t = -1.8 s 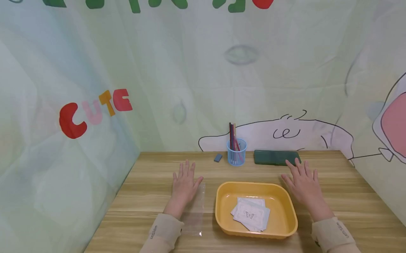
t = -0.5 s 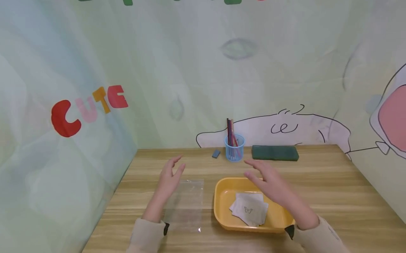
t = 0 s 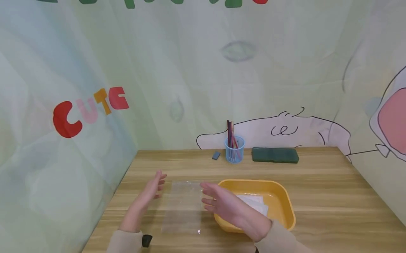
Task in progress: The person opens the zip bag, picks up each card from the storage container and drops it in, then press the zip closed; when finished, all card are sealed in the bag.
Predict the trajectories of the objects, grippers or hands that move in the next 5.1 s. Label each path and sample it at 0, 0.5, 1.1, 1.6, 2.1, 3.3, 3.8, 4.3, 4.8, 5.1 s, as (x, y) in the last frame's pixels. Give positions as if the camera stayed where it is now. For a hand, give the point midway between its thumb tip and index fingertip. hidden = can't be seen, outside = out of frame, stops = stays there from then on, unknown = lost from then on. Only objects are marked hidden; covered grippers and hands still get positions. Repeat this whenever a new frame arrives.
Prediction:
clear plastic zip bag: (183, 207) (183, 207) (179, 207) (177, 207) (179, 206) (204, 185) (225, 186) (222, 182) (220, 172) (229, 173)
left hand: (157, 172) (157, 185) (158, 189) (154, 192) (157, 195) (185, 177) (208, 176) (208, 165) (226, 175) (226, 178)
right hand: (197, 182) (190, 192) (188, 199) (184, 203) (181, 195) (214, 191) (241, 169) (238, 179) (234, 177) (229, 182)

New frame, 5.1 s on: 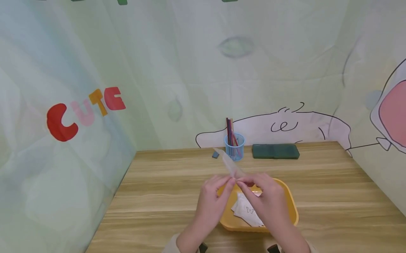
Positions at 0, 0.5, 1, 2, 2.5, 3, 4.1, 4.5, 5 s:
clear plastic zip bag: (232, 174) (234, 176) (233, 183) (236, 188) (233, 187) (236, 186) (226, 175) (223, 187) (210, 189)
left hand: (228, 178) (228, 178) (226, 183) (225, 185) (219, 192) (210, 190) (224, 189) (229, 187) (227, 182)
right hand: (231, 182) (230, 186) (230, 186) (230, 190) (235, 192) (247, 188) (230, 187) (226, 191) (221, 187)

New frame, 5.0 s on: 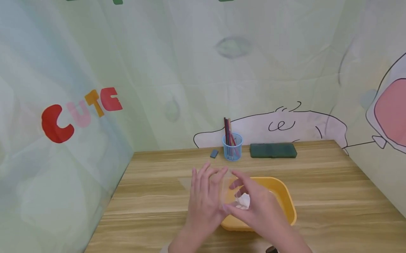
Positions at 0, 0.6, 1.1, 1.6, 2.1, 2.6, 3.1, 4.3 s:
clear plastic zip bag: (208, 190) (200, 188) (193, 192) (191, 196) (192, 197) (193, 196) (194, 195) (200, 194)
white butterfly card: (244, 202) (244, 202) (244, 202) (244, 202) (245, 206) (248, 192) (238, 186) (216, 194)
left hand: (226, 182) (209, 182) (200, 184) (198, 188) (198, 189) (200, 189) (203, 188) (211, 191)
right hand: (219, 188) (237, 179) (250, 202) (251, 210) (250, 199) (251, 182) (247, 177) (210, 185)

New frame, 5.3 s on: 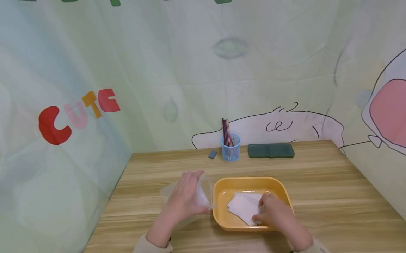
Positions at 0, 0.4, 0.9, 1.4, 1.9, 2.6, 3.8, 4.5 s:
plain white card: (244, 209) (244, 209) (243, 209) (244, 208) (248, 199) (233, 189) (215, 195) (212, 196)
right hand: (248, 210) (246, 213) (245, 213) (246, 207) (248, 188) (237, 177) (213, 184) (209, 191)

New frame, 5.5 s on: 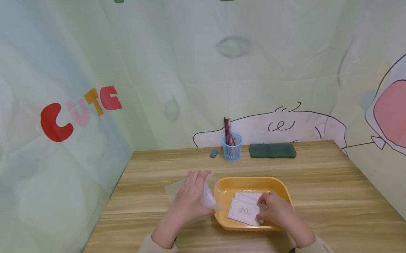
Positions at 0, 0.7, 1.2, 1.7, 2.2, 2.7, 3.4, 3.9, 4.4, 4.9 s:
white butterfly card: (244, 211) (244, 211) (244, 212) (250, 194) (241, 186) (232, 190) (222, 196) (217, 196) (211, 197) (211, 197)
right hand: (249, 209) (247, 212) (247, 206) (247, 182) (245, 177) (235, 179) (217, 182) (207, 192) (238, 188) (253, 208)

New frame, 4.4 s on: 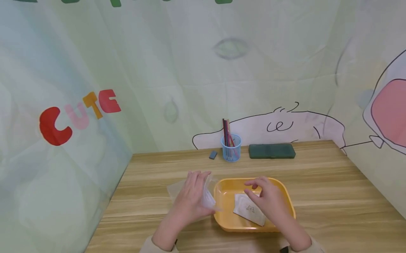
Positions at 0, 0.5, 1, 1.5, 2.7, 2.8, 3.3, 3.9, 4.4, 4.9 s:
white butterfly card: (250, 209) (250, 209) (247, 208) (247, 201) (242, 184) (240, 186) (229, 191) (219, 195) (217, 196) (212, 195)
right hand: (237, 189) (253, 209) (251, 206) (251, 197) (246, 177) (243, 177) (228, 179) (215, 185) (210, 192) (237, 192)

